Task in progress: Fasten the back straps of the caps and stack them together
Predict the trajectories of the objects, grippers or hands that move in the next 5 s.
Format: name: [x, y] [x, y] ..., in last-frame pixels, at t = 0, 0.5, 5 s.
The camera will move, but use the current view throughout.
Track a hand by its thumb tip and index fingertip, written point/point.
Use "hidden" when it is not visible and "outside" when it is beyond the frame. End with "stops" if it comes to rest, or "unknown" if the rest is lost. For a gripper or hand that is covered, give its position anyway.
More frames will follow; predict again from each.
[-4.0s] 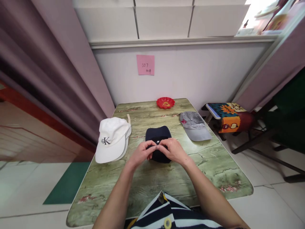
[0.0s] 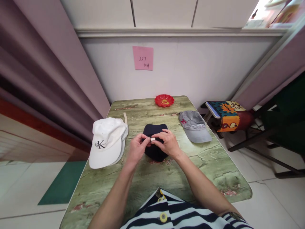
right hand: [152, 142]/[152, 138] [159, 146]/[161, 144] unknown

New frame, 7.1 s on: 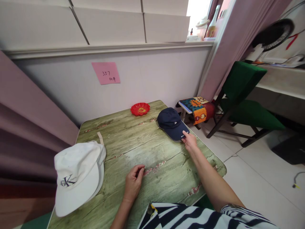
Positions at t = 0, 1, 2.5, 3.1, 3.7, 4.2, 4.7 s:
white cap with CK logo: [79, 176] [79, 176] [102, 155] [138, 159] [139, 168] [140, 180] [140, 175]
left hand: [144, 169]/[145, 168] [144, 172]/[146, 170] [87, 150]/[86, 159] [138, 177]/[136, 171] [140, 167]/[138, 156] [134, 176]/[128, 175] [133, 180]/[132, 170]
right hand: [183, 130]/[184, 132] [180, 140]/[180, 146] [144, 165]/[141, 163] [161, 146]/[156, 145] [150, 179]/[145, 171] [150, 177]/[150, 172] [140, 173]/[140, 172]

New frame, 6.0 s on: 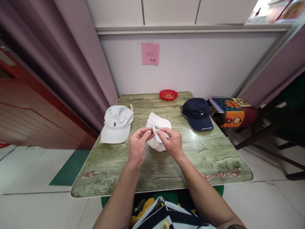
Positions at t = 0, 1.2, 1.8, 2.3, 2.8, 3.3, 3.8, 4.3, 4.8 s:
left hand: [152, 131]/[151, 129] [153, 132]/[152, 131] [157, 133]/[155, 131] [158, 135]/[157, 133] [160, 136]/[158, 129] [162, 134]/[158, 135] [156, 132]/[153, 133] [159, 136]/[160, 131] [158, 138]/[160, 136]
right hand: [158, 132]/[157, 132] [161, 135]/[160, 134] [164, 133]/[161, 135] [159, 137]/[158, 134] [162, 136]/[160, 134] [159, 137]/[158, 132] [165, 138]/[163, 134] [164, 137]/[161, 136] [162, 136]/[160, 137]

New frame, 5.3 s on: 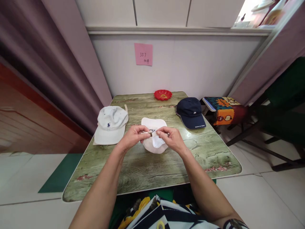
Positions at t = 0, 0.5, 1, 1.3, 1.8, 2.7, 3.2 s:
left hand: [151, 136]/[150, 136] [148, 135]/[149, 136] [153, 138]/[144, 133] [153, 135]/[148, 135] [152, 134]/[146, 137] [153, 134]/[147, 136] [153, 136]/[155, 134]
right hand: [158, 133]/[157, 135] [159, 137]/[158, 137] [158, 135]/[157, 138] [157, 135]/[157, 138] [154, 136]/[155, 138] [154, 136]/[154, 136] [155, 138]/[154, 136]

